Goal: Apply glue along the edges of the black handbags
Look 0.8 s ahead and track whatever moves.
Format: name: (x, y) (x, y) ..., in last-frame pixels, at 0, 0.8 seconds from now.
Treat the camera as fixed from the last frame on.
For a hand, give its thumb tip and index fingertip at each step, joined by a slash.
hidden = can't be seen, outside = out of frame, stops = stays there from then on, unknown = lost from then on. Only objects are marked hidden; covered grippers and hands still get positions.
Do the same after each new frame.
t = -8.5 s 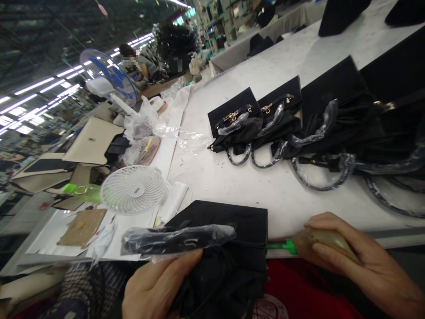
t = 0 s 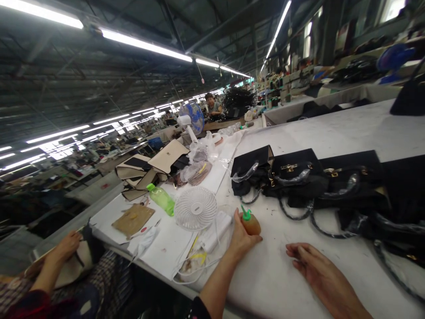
left hand: (261, 238)/(239, 207) (259, 227)/(243, 212)
right hand: (299, 244)/(291, 247) (272, 236)/(274, 218)

